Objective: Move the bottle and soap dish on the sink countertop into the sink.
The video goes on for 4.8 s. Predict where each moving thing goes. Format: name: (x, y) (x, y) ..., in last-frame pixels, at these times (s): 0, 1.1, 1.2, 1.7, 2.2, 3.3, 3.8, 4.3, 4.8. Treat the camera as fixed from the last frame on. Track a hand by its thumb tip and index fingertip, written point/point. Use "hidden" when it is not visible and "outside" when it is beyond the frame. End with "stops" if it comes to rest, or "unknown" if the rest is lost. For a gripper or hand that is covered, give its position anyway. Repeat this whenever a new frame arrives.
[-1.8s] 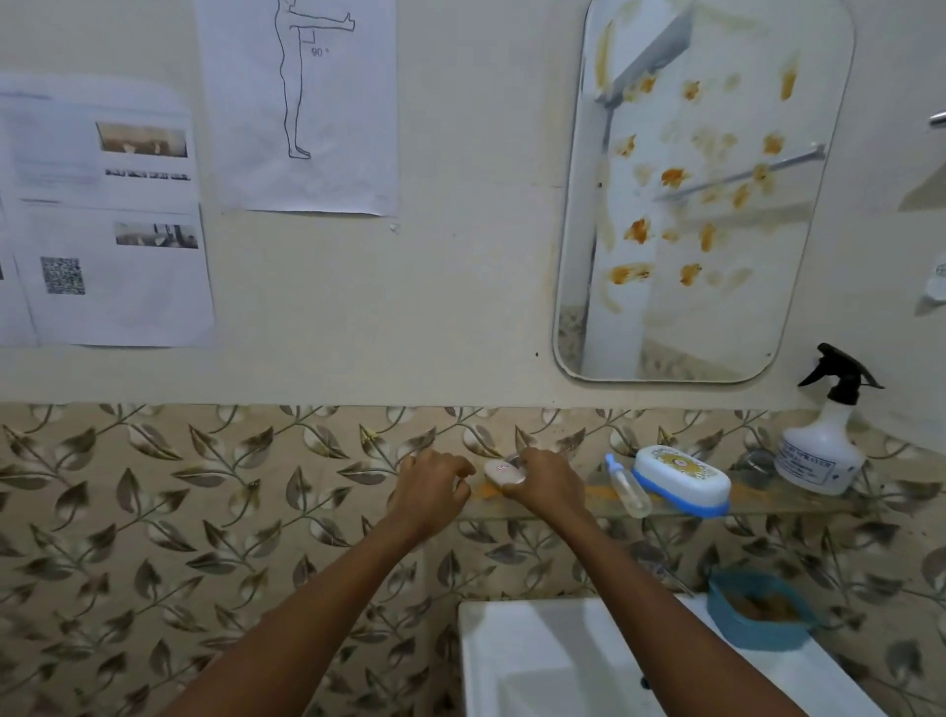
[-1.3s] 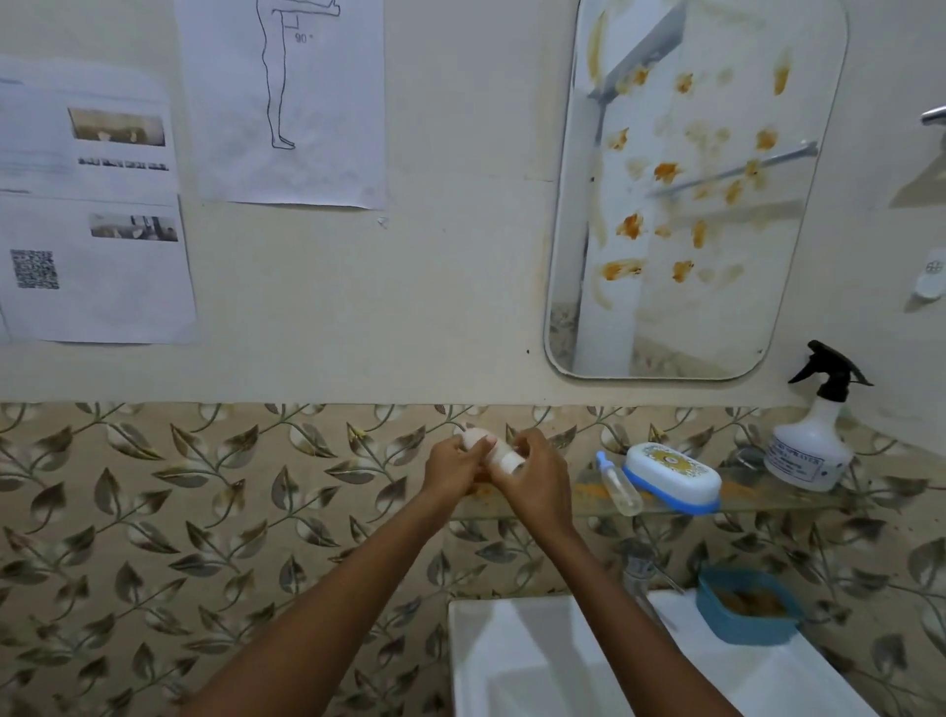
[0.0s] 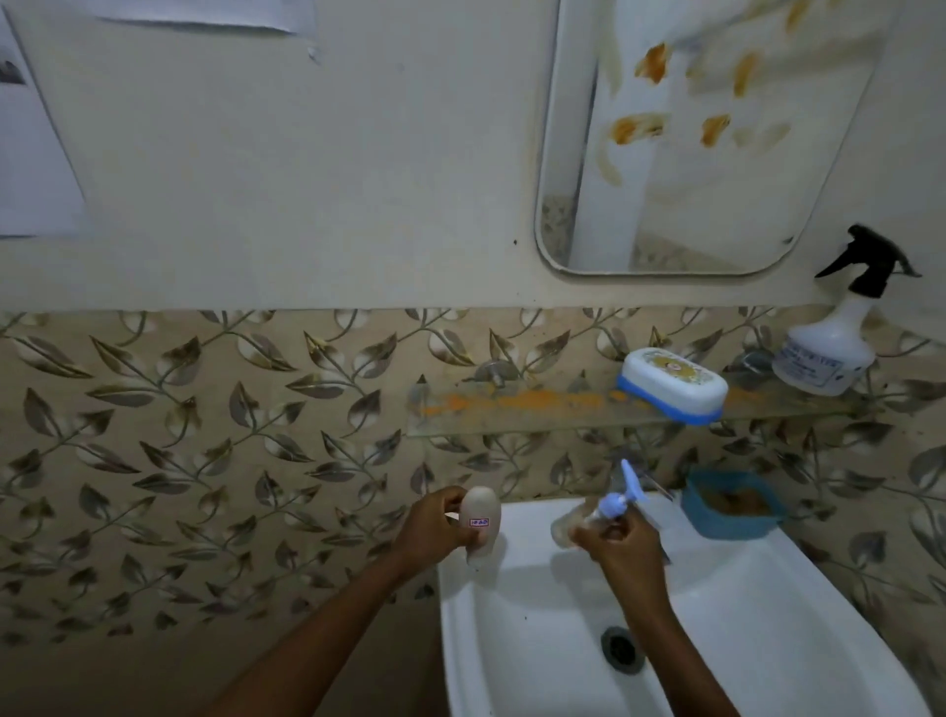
small clear bottle with blue pump: (591, 517) (522, 510) stops
white and blue soap dish: (673, 386) (673, 386) (673, 386) (673, 386) (668, 381) (572, 505) (566, 512) stops
left hand: (481, 539)/(476, 505) (478, 540)/(463, 499) (480, 541)/(459, 494) (476, 501)/(476, 475) (526, 496)/(542, 483) (474, 505)/(491, 494) (471, 507)/(491, 506) (507, 461)/(534, 466) (567, 223)/(580, 219)
right hand: (575, 529)/(586, 522) (507, 531)/(527, 505) (505, 531)/(530, 503) (594, 511)/(597, 485) (663, 390)/(714, 343) (552, 528)/(604, 503) (548, 528)/(591, 511) (648, 520)/(642, 516) (850, 311)/(865, 300)

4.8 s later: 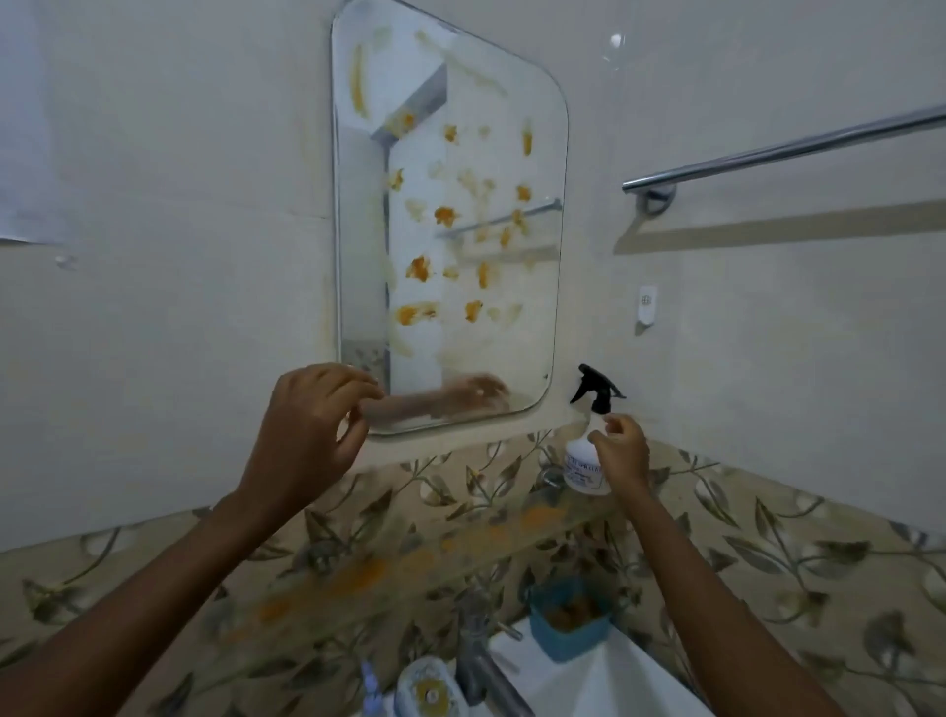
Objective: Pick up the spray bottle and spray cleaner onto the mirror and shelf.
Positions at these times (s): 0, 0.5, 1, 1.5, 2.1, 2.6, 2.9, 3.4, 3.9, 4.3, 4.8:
white spray bottle with black trigger: (590, 449) (593, 458) (605, 460) (595, 444) (632, 494) (663, 387) (655, 367) (666, 271) (582, 245) (554, 245) (587, 250)
left hand: (363, 410)/(377, 401) (328, 386)/(330, 336) (330, 384)/(336, 337) (335, 386)/(336, 336) (335, 387)/(335, 341) (336, 389)/(336, 341) (337, 384)/(333, 343) (316, 275)/(330, 232) stops
right hand: (594, 433)/(601, 422) (583, 410)/(586, 407) (589, 384)/(591, 376) (549, 352)/(539, 349) (563, 376)/(560, 389) (601, 266)/(598, 285) (569, 229)/(564, 253) (611, 140)/(610, 162) (518, 107)/(516, 135) (477, 111)/(479, 135) (552, 126)/(552, 145)

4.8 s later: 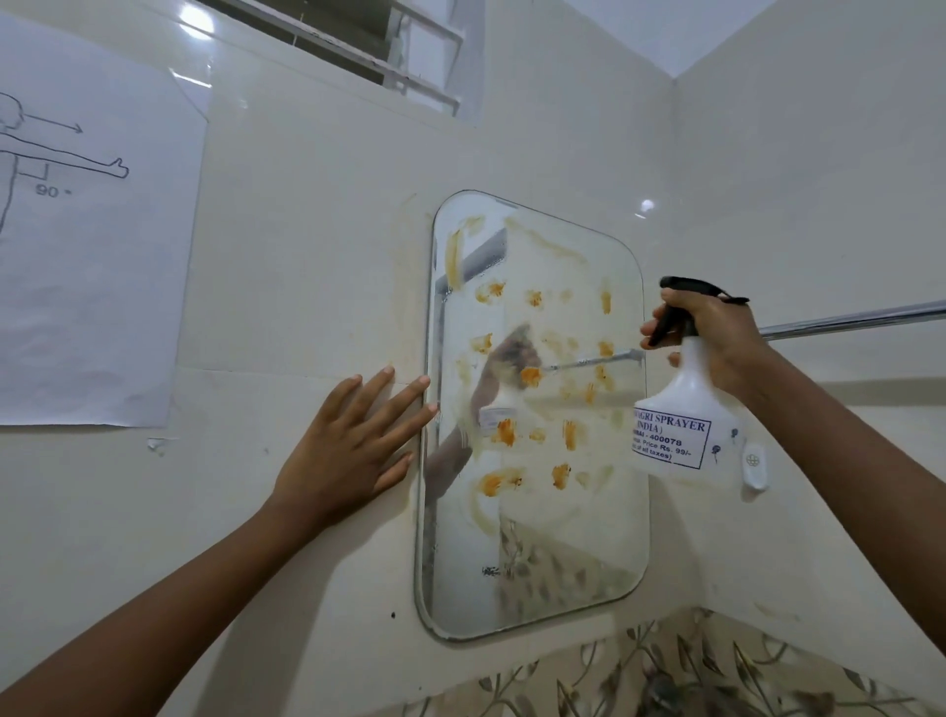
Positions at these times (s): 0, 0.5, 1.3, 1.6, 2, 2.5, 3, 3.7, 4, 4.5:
white spray bottle with black trigger: (690, 409) (667, 439) (732, 561) (760, 672) outside outside outside outside outside outside
left hand: (408, 448)/(421, 396) (407, 449)/(421, 397) (410, 447)/(419, 399) (408, 449)/(419, 399) (402, 459)/(416, 411) (397, 604)/(412, 565) outside outside outside outside
right hand: (656, 296)/(659, 313) (619, 324)/(619, 341) (686, 423)/(687, 444) (646, 495)/(642, 519) (718, 551)/(718, 578) (645, 595)/(650, 632) outside outside outside outside

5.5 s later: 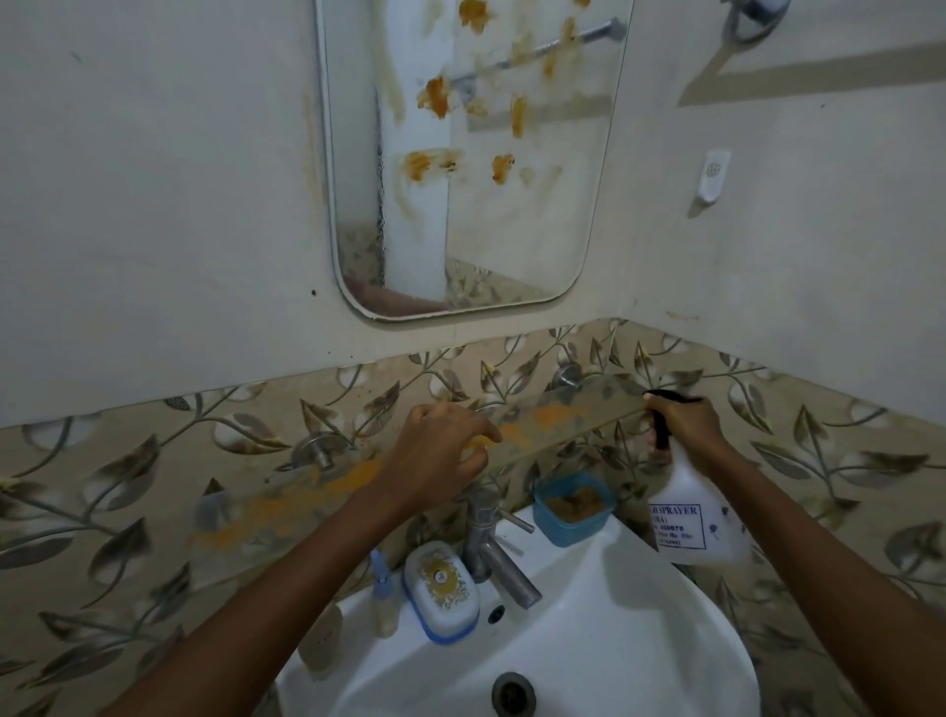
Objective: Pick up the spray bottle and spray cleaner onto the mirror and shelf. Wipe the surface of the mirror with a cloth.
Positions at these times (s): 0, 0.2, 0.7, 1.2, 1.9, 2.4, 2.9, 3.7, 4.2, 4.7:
white spray bottle with black trigger: (690, 506) (679, 537) (600, 620) (596, 612) (510, 526) (510, 518) stops
brown cloth: (575, 504) (575, 504) (575, 504) (575, 504) (575, 504) (575, 504) (575, 504) (570, 498) (628, 487) (527, 408)
left hand: (486, 441)/(501, 429) (512, 460)/(529, 450) (623, 608)/(600, 565) (617, 591)/(599, 564) (469, 527)/(491, 508) (467, 537)/(488, 525) (506, 543)/(526, 532) (510, 526)/(535, 515) (570, 521)/(557, 502) (522, 308)/(547, 335)
right hand: (644, 396)/(645, 413) (621, 419)/(619, 429) (571, 495)/(564, 510) (604, 544)/(606, 547) (538, 476)/(541, 497) (525, 477)/(529, 473) (582, 493)/(586, 503) (581, 472)/(584, 480) (638, 479)/(633, 474) (558, 407)/(574, 358)

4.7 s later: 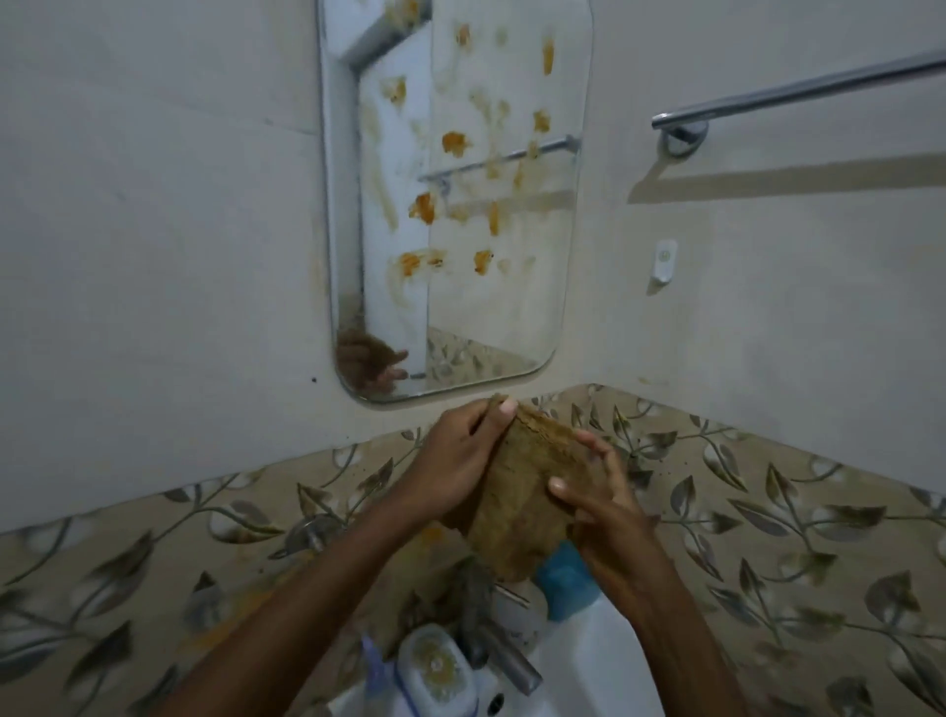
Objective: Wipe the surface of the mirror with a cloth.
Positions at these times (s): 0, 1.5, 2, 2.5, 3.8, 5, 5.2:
brown cloth: (525, 491) hidden (535, 325) (502, 263) (549, 286) (434, 324) (523, 306)
left hand: (512, 394)/(536, 417) (315, 188)/(334, 132) (313, 175)/(334, 120) (312, 175)/(334, 124) (301, 159)/(330, 129) (335, 160)/(317, 138) (341, 167)/(319, 137)

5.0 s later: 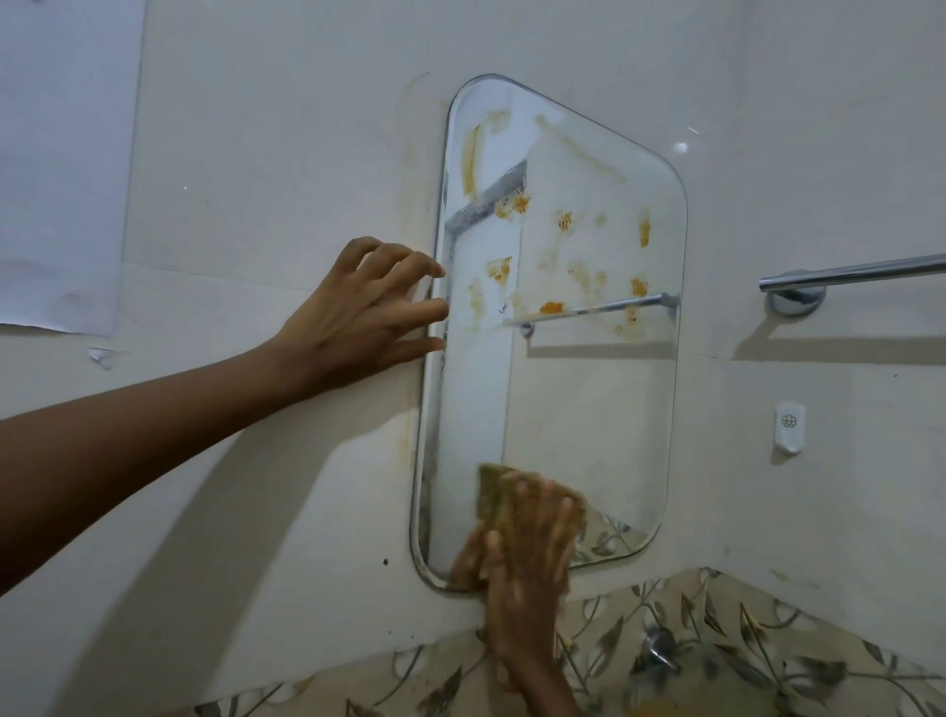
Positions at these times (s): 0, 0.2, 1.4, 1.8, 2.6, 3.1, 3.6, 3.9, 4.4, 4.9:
brown cloth: (532, 517) (629, 486) (586, 421) (664, 328) (466, 354) (625, 343) (647, 184) (535, 135) (474, 253) (452, 498)
left hand: (435, 330)/(420, 309) (440, 337)/(422, 308) (433, 267)/(433, 219) (432, 268)/(432, 216) (412, 251)/(440, 208) (437, 269)/(427, 235) (437, 269)/(427, 240) (439, 271)/(427, 234) (416, 248)/(437, 178) (438, 279)/(431, 231)
right hand: (495, 529)/(538, 480) (603, 479)/(647, 462) (564, 428)/(598, 393) (652, 310)/(685, 306) (423, 375)/(441, 314) (609, 339)/(645, 325) (629, 160)/(658, 156) (506, 113)/(543, 78) (432, 279)/(444, 213) (421, 524)/(425, 474)

